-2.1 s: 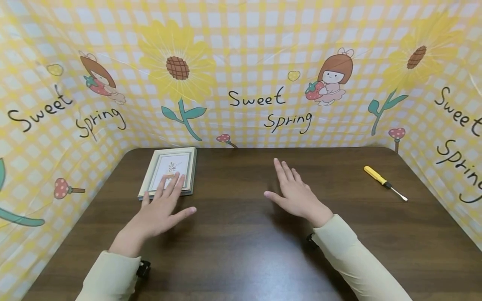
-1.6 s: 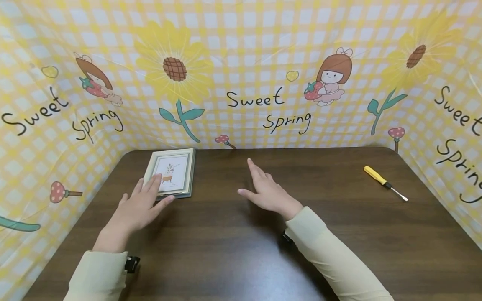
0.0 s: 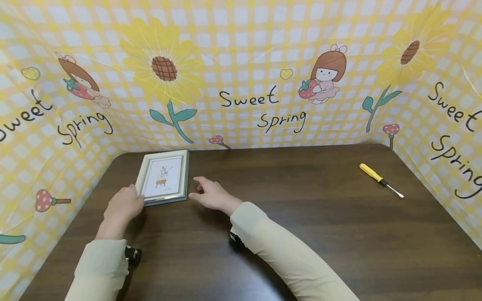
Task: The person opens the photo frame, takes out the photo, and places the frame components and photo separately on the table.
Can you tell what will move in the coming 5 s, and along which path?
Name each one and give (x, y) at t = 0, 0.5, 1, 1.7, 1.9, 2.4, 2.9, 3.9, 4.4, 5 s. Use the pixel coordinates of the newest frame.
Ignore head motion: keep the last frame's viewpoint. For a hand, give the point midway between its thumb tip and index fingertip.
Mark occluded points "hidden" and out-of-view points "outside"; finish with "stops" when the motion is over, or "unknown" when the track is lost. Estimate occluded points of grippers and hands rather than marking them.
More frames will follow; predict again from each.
white photo frame: (163, 176) (164, 176) (164, 177) (167, 180) (170, 180) (180, 180) (197, 180) (223, 184) (236, 184) (245, 184)
left hand: (131, 190) (134, 197) (135, 197) (134, 199) (137, 198) (147, 199) (165, 198) (190, 199) (204, 200) (215, 200)
right hand: (185, 185) (177, 187) (180, 190) (183, 193) (186, 194) (195, 189) (212, 187) (237, 192) (251, 193) (261, 193)

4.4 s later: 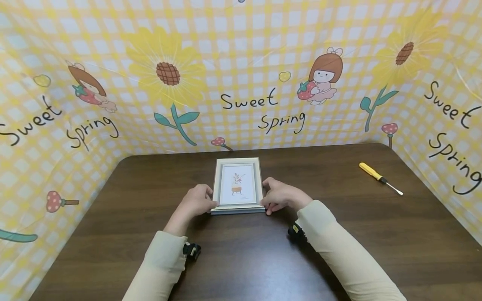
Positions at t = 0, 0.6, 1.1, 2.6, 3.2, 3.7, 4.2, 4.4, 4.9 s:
white photo frame: (238, 184) (247, 184) (258, 185) (261, 188) (261, 188) (263, 187) (266, 186) (266, 185) (266, 182)
left hand: (207, 200) (217, 200) (228, 200) (231, 191) (232, 193) (233, 192) stops
right hand: (253, 193) (262, 192) (273, 193) (273, 182) (274, 182) (277, 180) (283, 176) (280, 177) (279, 171)

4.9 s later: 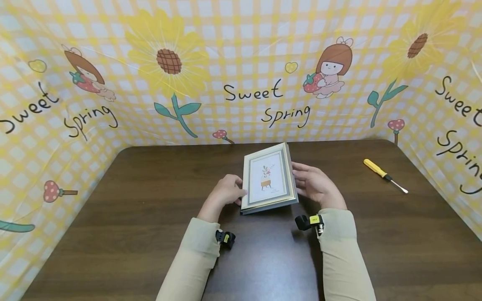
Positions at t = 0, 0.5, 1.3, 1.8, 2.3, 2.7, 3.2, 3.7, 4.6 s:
white photo frame: (268, 177) (270, 175) (269, 174) (268, 173) (266, 174) (264, 173) (261, 173) (257, 172) (251, 172)
left hand: (237, 186) (240, 187) (244, 188) (241, 182) (256, 170) (261, 174) (258, 174) (253, 173) (239, 171)
right hand: (282, 166) (282, 161) (277, 157) (273, 156) (270, 154) (266, 154) (263, 154) (263, 159) (267, 169)

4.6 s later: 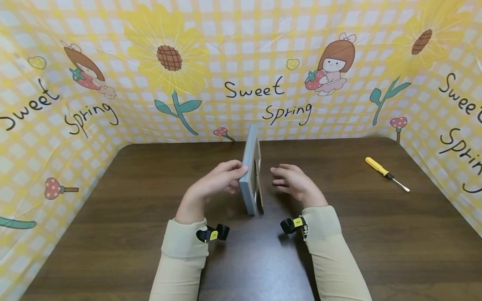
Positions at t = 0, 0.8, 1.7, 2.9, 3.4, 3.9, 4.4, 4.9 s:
white photo frame: (252, 170) (256, 170) (256, 172) (262, 176) (266, 180) (266, 181) stops
left hand: (239, 169) (237, 169) (231, 177) (234, 177) (235, 183) (236, 189) stops
right hand: (267, 167) (267, 168) (267, 170) (274, 170) (278, 171) stops

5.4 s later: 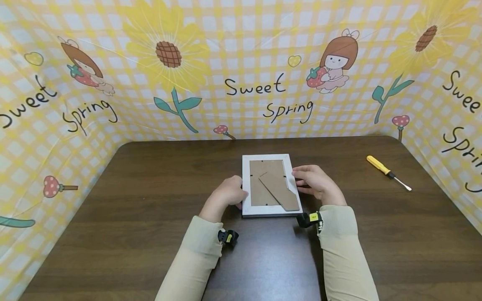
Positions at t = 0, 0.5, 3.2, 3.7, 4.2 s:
yellow-handled screwdriver: (387, 171) (387, 171) hidden hidden (365, 171)

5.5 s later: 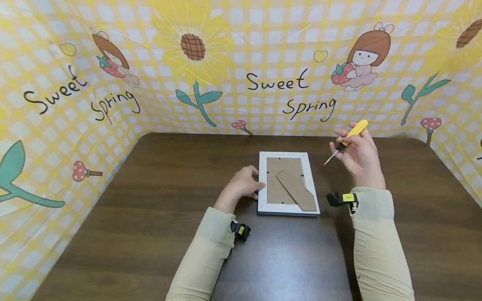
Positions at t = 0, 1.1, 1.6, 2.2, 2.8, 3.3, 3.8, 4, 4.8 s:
yellow-handled screwdriver: (346, 142) (315, 152) (300, 159) (299, 159) (296, 163) (296, 163) (294, 165) stops
right hand: (336, 130) (325, 139) (307, 146) (305, 149) (302, 153) (304, 153) (300, 152) (300, 153) (299, 156)

